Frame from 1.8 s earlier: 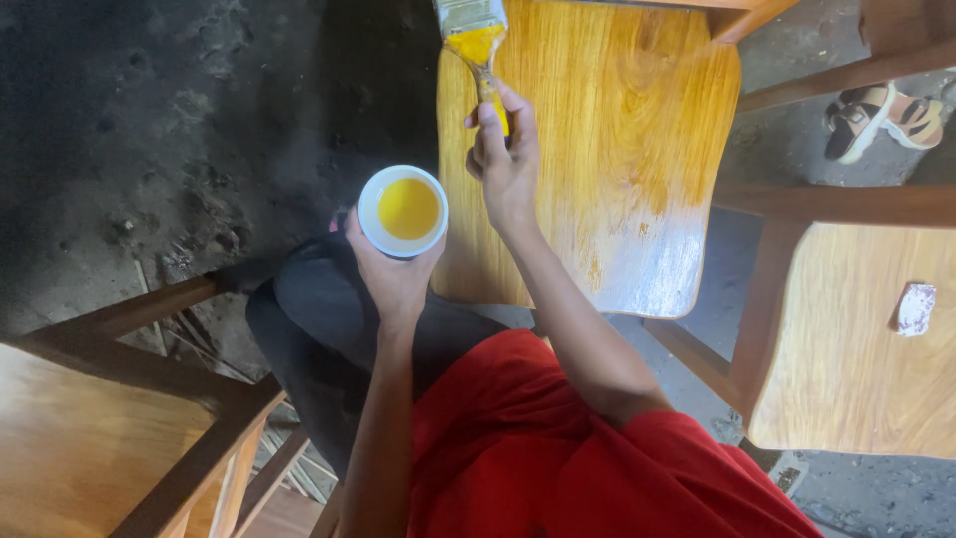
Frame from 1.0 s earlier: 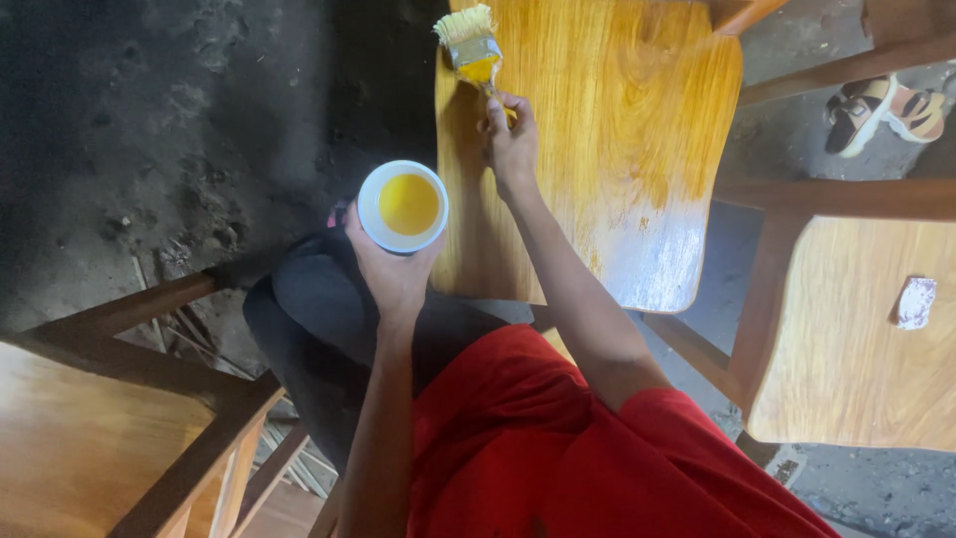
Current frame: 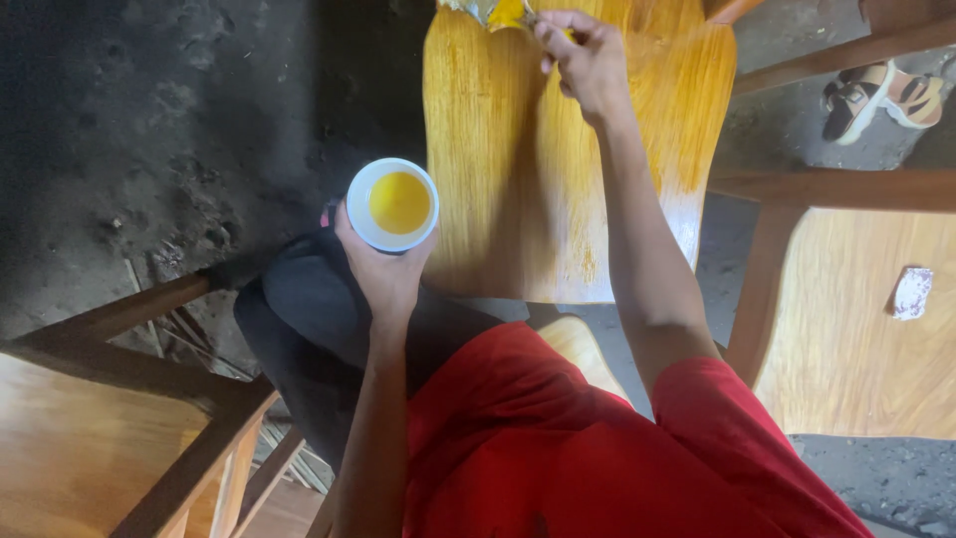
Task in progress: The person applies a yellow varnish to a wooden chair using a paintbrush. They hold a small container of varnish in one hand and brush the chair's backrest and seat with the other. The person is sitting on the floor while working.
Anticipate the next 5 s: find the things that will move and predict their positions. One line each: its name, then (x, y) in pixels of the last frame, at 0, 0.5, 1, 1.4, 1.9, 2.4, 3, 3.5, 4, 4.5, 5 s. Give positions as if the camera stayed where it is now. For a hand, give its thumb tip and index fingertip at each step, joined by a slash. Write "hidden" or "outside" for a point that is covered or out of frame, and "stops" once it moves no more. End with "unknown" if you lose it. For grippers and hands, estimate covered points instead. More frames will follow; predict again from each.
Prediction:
yellow-handled paintbrush: (505, 13) (501, 69) (465, 91) (484, 159) (538, 57) (545, 181) (586, 86) (630, 35) (714, 56) (656, 59) (737, 72)
left hand: (435, 223)/(347, 199) (426, 224)/(332, 205) (425, 231)/(331, 215) (423, 226)/(331, 211) (430, 231)/(335, 212) (428, 229)/(336, 210) (433, 230)/(338, 211) stops
right hand: (539, 25)/(534, 23) (529, 101)/(523, 80) (499, 89)/(483, 80) (522, 143)/(505, 145) (581, 61)/(540, 42) (584, 202)/(565, 189) (619, 93)/(622, 91) (657, 37)/(673, 26) (738, 97)/(732, 98) (653, 122)/(663, 97) (707, 127)/(721, 114)

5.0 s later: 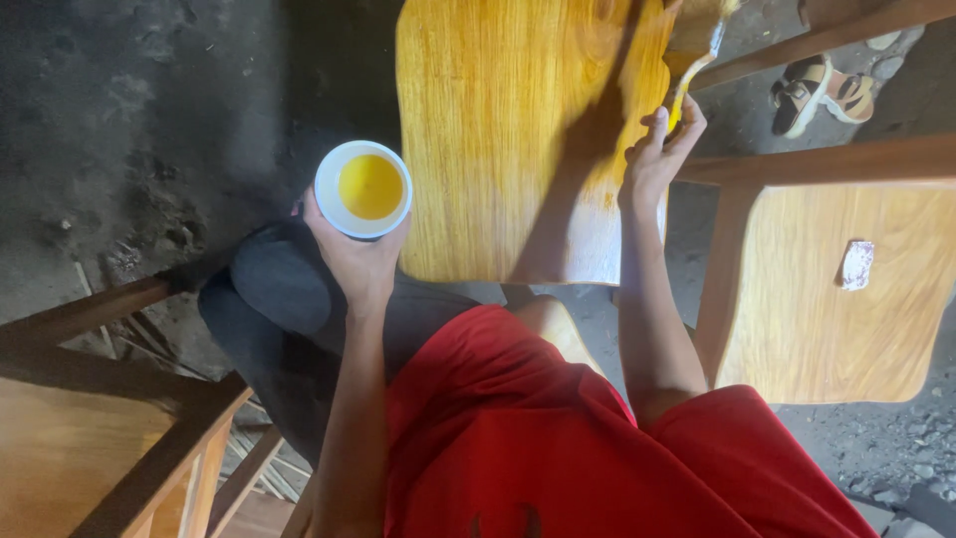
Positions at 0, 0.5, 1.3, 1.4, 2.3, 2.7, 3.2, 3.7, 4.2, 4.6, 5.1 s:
yellow-handled paintbrush: (690, 54) (669, 49) (720, 19) (716, 33) (745, 15) (763, 4) outside outside outside outside outside
right hand: (665, 106)/(678, 95) (649, 97)/(658, 91) (693, 69)/(693, 62) (688, 84)/(685, 79) unknown

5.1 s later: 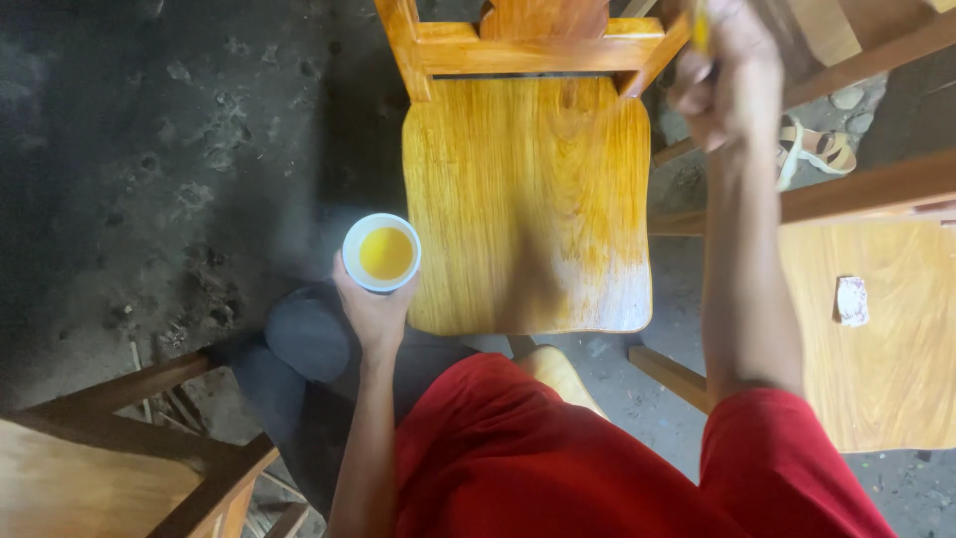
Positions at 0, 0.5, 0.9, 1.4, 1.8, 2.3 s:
yellow-handled paintbrush: (701, 21) (654, 49) (648, 60) (620, 93) (601, 115) (649, 37)
right hand: outside/(724, 24) (689, 69)/(687, 83) (680, 82)/(680, 97) (667, 23)/(681, 15) (601, 147)/(604, 152) outside

